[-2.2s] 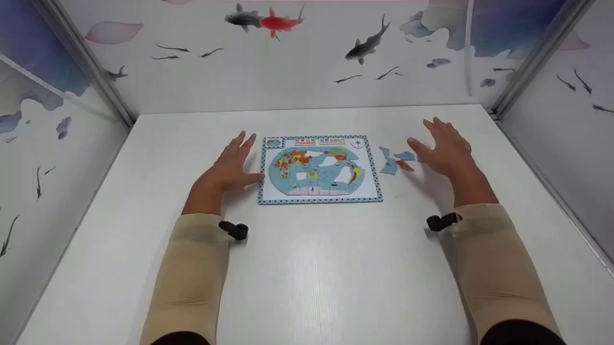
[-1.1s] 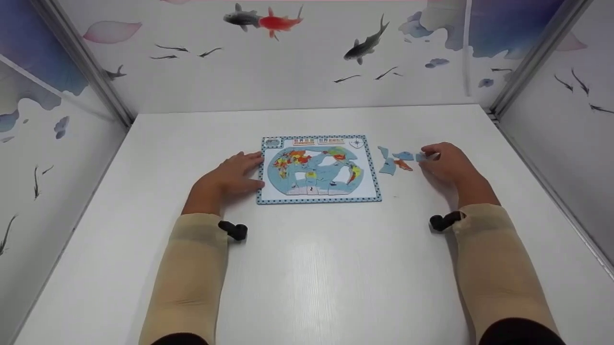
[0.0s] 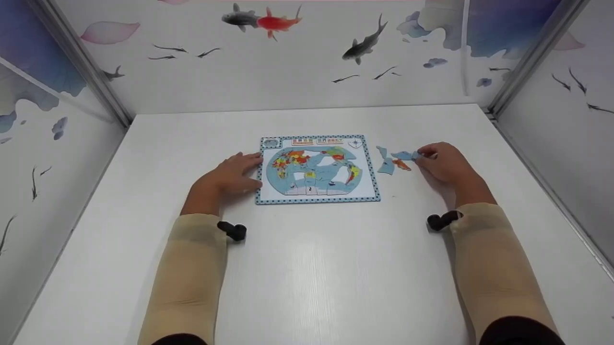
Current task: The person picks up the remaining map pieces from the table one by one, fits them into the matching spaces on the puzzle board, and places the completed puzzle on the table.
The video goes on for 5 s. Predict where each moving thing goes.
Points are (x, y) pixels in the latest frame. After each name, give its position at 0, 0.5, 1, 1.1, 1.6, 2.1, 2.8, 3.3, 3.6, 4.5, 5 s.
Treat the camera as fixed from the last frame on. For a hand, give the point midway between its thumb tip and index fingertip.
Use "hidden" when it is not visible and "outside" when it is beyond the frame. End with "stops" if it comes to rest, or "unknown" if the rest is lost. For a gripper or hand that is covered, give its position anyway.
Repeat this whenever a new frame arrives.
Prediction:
small light blue ocean puzzle piece: (417, 155) (394, 146) (371, 143) (367, 144) (343, 144) (314, 150) (297, 167) (295, 174) stops
right hand: (420, 158) (397, 149) (375, 147) (371, 147) (347, 149) (319, 153) (305, 168) (303, 174) stops

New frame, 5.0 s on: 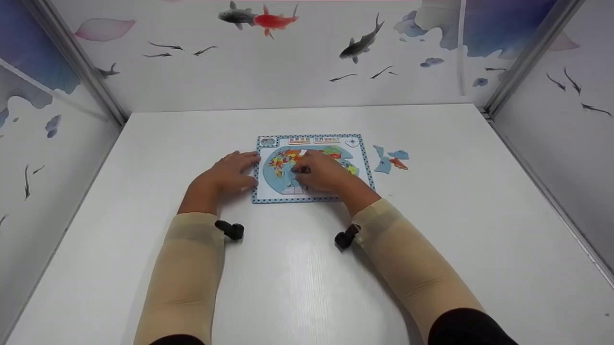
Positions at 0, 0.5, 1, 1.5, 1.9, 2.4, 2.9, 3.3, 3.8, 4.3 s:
right hand: (298, 176) (299, 177) (299, 178) (304, 174) (321, 158) (354, 152) (386, 152) (402, 154) (404, 161) (401, 167)

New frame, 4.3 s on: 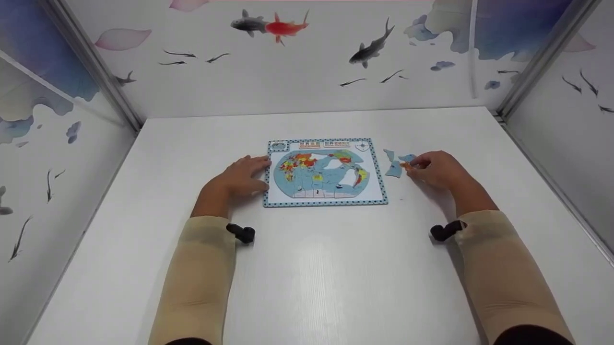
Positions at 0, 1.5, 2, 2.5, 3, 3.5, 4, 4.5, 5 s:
orange land puzzle piece: (408, 167) (403, 161) (383, 156) (354, 154) (331, 150) (317, 153) stops
right hand: (412, 171) (406, 163) (386, 161) (358, 158) (335, 154) (322, 156) stops

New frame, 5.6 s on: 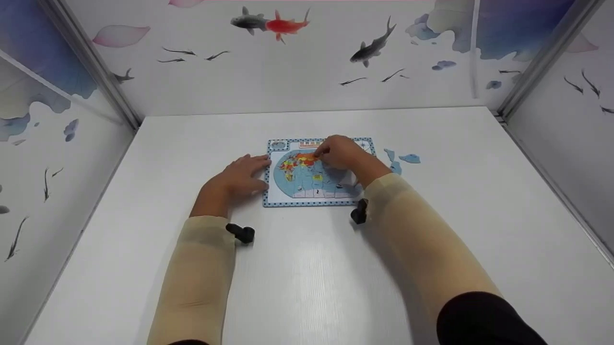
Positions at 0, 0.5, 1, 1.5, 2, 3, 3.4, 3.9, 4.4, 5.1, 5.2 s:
wide light blue ocean puzzle piece: (410, 159) (410, 159) (410, 159) (410, 159) (410, 159) (410, 158) (410, 158) (409, 158) (408, 158) (396, 152) (393, 150)
right hand: (322, 159) (323, 158) (331, 146) (356, 141) (396, 143) (416, 157) (414, 160) (414, 159) (413, 159) (404, 153) (400, 151)

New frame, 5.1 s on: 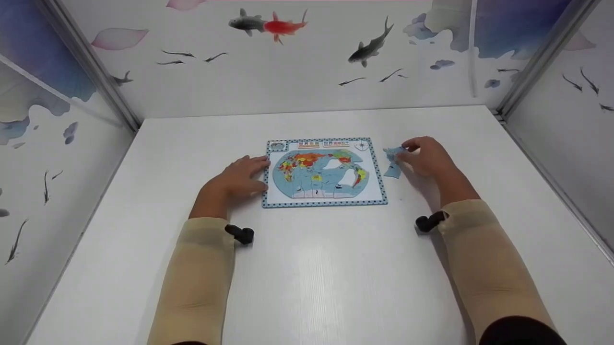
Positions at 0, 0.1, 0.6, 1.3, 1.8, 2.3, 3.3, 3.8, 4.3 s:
wide light blue ocean puzzle piece: (395, 151) (392, 150) (366, 144) (334, 152) (332, 162) stops
right hand: (403, 152) (399, 151) (374, 147) (341, 153) (339, 163) (338, 166) (336, 165) (336, 167) (349, 154)

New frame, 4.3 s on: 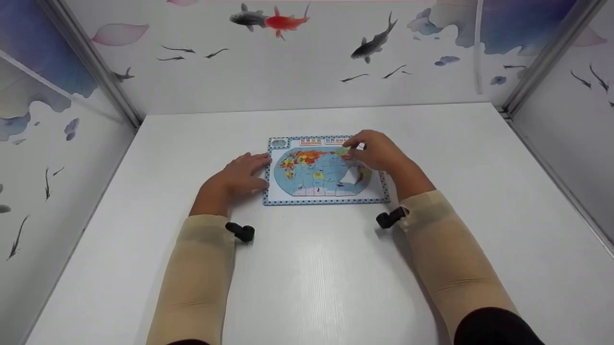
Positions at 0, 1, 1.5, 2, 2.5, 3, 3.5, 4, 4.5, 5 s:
narrow light blue ocean puzzle piece: (392, 152) (392, 152) (393, 152) (392, 152) (392, 152) (389, 149) (376, 155) (367, 161) stops
right hand: (351, 151) (396, 146) (395, 154) (395, 155) (395, 155) (391, 153) (380, 157) (373, 163) (370, 168) (370, 167)

